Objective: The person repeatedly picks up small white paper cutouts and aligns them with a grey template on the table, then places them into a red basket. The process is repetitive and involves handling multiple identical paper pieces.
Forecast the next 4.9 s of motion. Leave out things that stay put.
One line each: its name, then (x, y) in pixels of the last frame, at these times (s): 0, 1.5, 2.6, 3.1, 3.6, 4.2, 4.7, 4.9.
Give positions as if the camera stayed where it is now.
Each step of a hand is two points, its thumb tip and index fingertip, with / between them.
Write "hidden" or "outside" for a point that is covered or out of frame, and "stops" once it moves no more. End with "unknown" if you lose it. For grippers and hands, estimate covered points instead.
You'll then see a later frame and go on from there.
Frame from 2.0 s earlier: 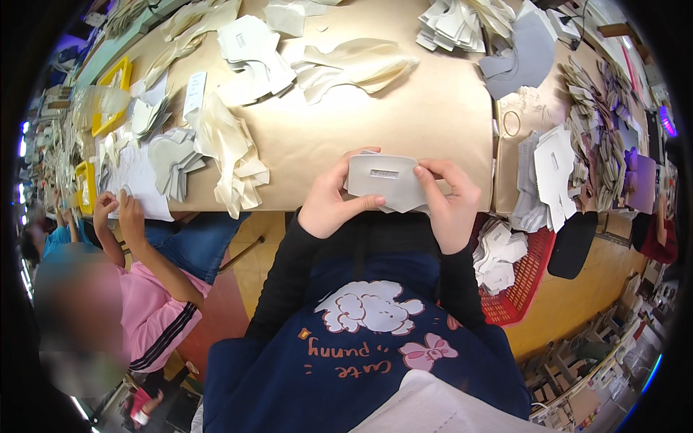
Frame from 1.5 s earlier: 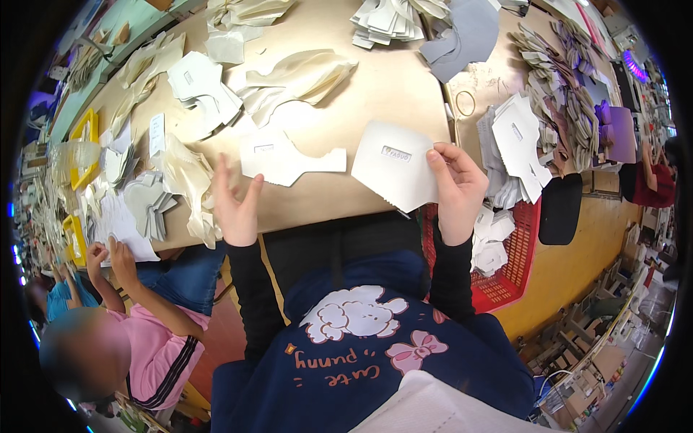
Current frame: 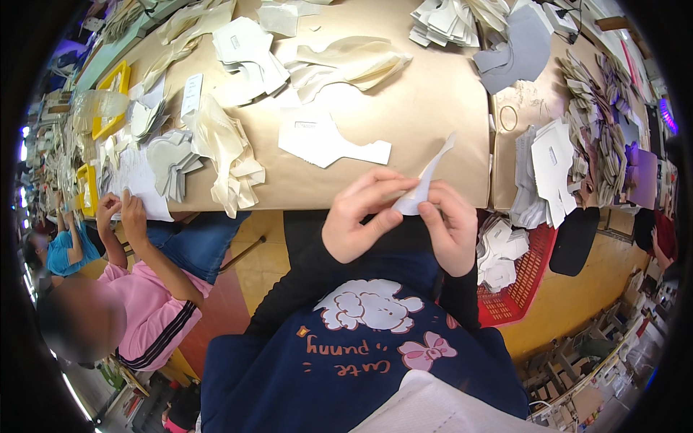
white slotted cutout piece: (422, 186) (408, 201) (442, 165) stops
white slotted cutout piece: (319, 139) (319, 139) (314, 133) (301, 123) stops
small printed logo label: hidden (379, 179) (410, 189) (401, 189) (385, 182) (394, 191) (419, 194) (498, 182)
cream rectangular adhesive patch: hidden (379, 175) (407, 190) (399, 190) (384, 181) (391, 189) (398, 198) (376, 182)
left hand: (405, 220)/(413, 181) (359, 173)/(358, 169) (351, 168)/(359, 157) (350, 167)/(353, 159) (378, 191)/(384, 183) (382, 193)/(384, 186) (380, 197)/(384, 192) (364, 184)/(364, 177)
right hand: (415, 204)/(416, 200) (431, 204)/(429, 203) (424, 189)/(419, 198) (416, 190)/(413, 196) (393, 197)/(398, 187) (409, 197)/(410, 189) (431, 193)/(426, 191) (502, 187)/(495, 185)

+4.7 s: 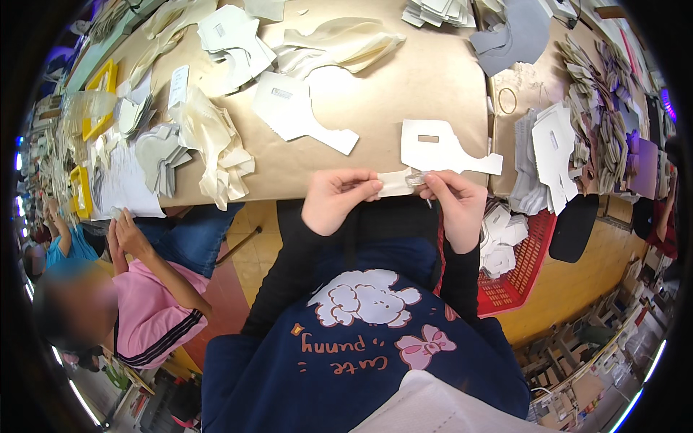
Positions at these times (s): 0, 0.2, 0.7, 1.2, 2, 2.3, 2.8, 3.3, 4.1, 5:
small printed logo label: (416, 180) (498, 167) (390, 193) (372, 193) (371, 174) (370, 174) (369, 174) (370, 174) (362, 178) (372, 178)
cream rectangular adhesive patch: (394, 184) (371, 168) (370, 170) (370, 170) (370, 170) (370, 170) (370, 170) (370, 170) (363, 172) (370, 180)
left hand: (375, 183)/(379, 178) (358, 170)/(358, 163) (372, 205)/(377, 188) (355, 197)/(360, 190) (349, 177)/(345, 168) (349, 177)/(344, 168) (353, 173)/(339, 167) (352, 174)/(337, 172) (352, 174)/(340, 174) (351, 179)/(356, 172)
right hand: (428, 179)/(423, 176) (502, 172)/(495, 169) (385, 202)/(392, 202) (371, 199)/(368, 189) (374, 173)/(375, 172) (372, 173)/(375, 176) (372, 173)/(375, 177) (385, 172)/(389, 178) (377, 174)/(385, 174) (389, 176)/(392, 188)

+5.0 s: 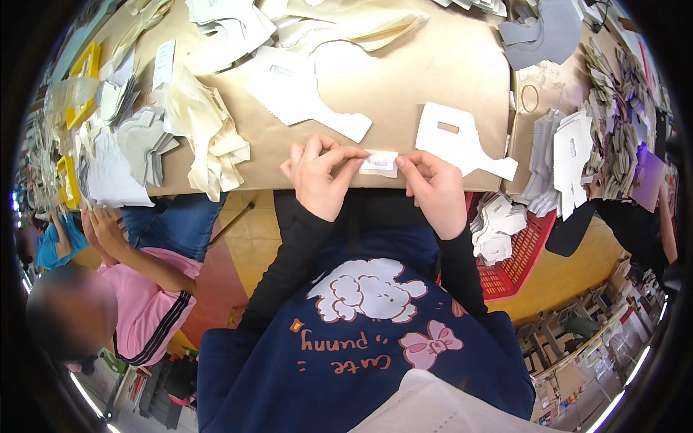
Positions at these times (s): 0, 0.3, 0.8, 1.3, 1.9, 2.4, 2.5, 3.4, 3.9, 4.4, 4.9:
left hand: (357, 162)/(363, 156) (355, 162)/(365, 155) (355, 161)/(364, 157) (358, 159)/(365, 152) (360, 160)/(377, 150) (359, 161)/(375, 150) (358, 161)/(376, 150) (359, 158)/(369, 147) (358, 161)/(367, 156) (355, 165)/(372, 161) (357, 161)/(361, 155)
right hand: (399, 162)/(401, 174) (396, 157)/(396, 165) (398, 156)/(401, 163) (395, 164)/(400, 152) (391, 162)/(395, 151) (380, 170)/(382, 163) (380, 172)/(385, 162) (389, 156)/(400, 163) (389, 157)/(400, 163) (388, 156)/(400, 162) (370, 187)/(371, 153)

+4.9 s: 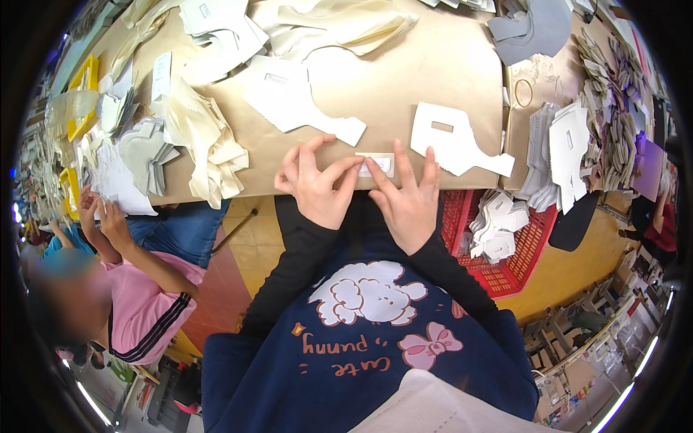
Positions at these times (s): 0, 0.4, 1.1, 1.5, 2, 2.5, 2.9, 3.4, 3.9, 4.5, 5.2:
white slotted cutout piece: (450, 140) (450, 140) (450, 140) (450, 140) (448, 136) (427, 166) (377, 180) stops
left hand: (354, 168)/(358, 162) (355, 168)/(357, 160) (357, 164)/(351, 157) (354, 162)/(340, 164) (373, 197)/(371, 165) (372, 213)/(351, 175) (351, 178)/(347, 170) (349, 176)/(349, 165) stops
right hand: (368, 194)/(367, 160) (393, 182)/(387, 158) (393, 187)/(387, 168) (399, 183)/(390, 168) (457, 145)/(474, 129) (454, 166)/(462, 152) (400, 174)/(403, 159) (403, 175)/(402, 166) (402, 175)/(400, 166) (401, 174)/(399, 165) (407, 176)/(382, 163)

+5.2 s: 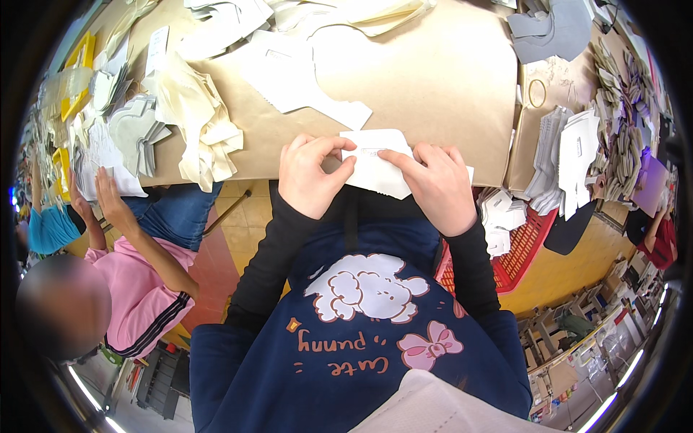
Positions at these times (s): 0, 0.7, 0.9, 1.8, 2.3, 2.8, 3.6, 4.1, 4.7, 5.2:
left hand: (349, 162)/(349, 151) (350, 160)/(348, 148) (350, 161)/(348, 148) (350, 159)/(348, 148) (348, 157)/(346, 148) (348, 157)/(344, 149) (348, 155)/(335, 130) (350, 150)/(333, 154) (349, 148)/(342, 144) (349, 152)/(344, 143)
right hand: (410, 167)/(385, 152) (406, 164)/(396, 147) (408, 167)/(393, 151) (409, 168)/(390, 153) (409, 168)/(390, 153) (404, 164)/(398, 147) (400, 168)/(380, 154) (399, 169)/(382, 153) (399, 163)/(386, 154) (382, 160)/(386, 149)

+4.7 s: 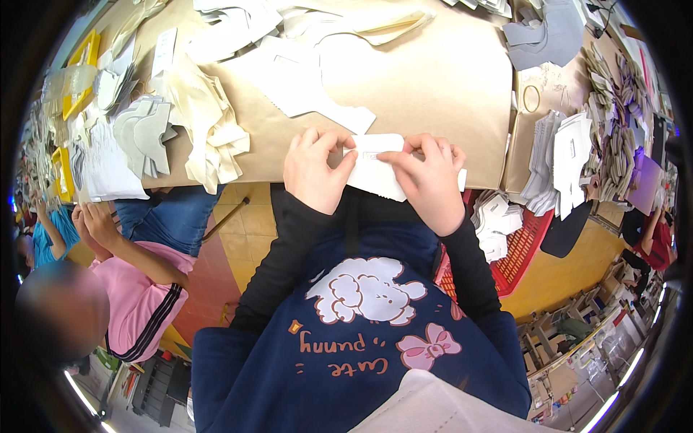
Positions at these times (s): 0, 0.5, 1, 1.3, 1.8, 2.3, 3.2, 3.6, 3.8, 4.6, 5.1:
white slotted cutout piece: (382, 170) (382, 168) (384, 169) (387, 172) (386, 188) (399, 157) (396, 157) (396, 173) (394, 173) (404, 180) (419, 203)
small printed logo label: (371, 156) (374, 156) (377, 156) (379, 161) (380, 174) (394, 145) (391, 145) (390, 162) (389, 162) (398, 166) hidden
left hand: (352, 153)/(345, 149) (351, 157)/(347, 148) (357, 158)/(339, 136) (358, 165)/(346, 159) (351, 168)/(343, 151) (364, 153)/(358, 134) (370, 143)/(364, 125) (368, 155)/(358, 140) (367, 151)/(344, 135) (378, 153)/(355, 125) (407, 213)/(415, 178)
right hand: (400, 167)/(387, 158) (383, 164)/(388, 154) (403, 169)/(401, 148) (399, 168)/(408, 138) (400, 178)/(392, 169) (420, 165)/(420, 145) (414, 171)/(412, 151) (408, 165)/(414, 152) (404, 161)/(409, 158) (441, 195)/(432, 175) (433, 191)/(440, 189)

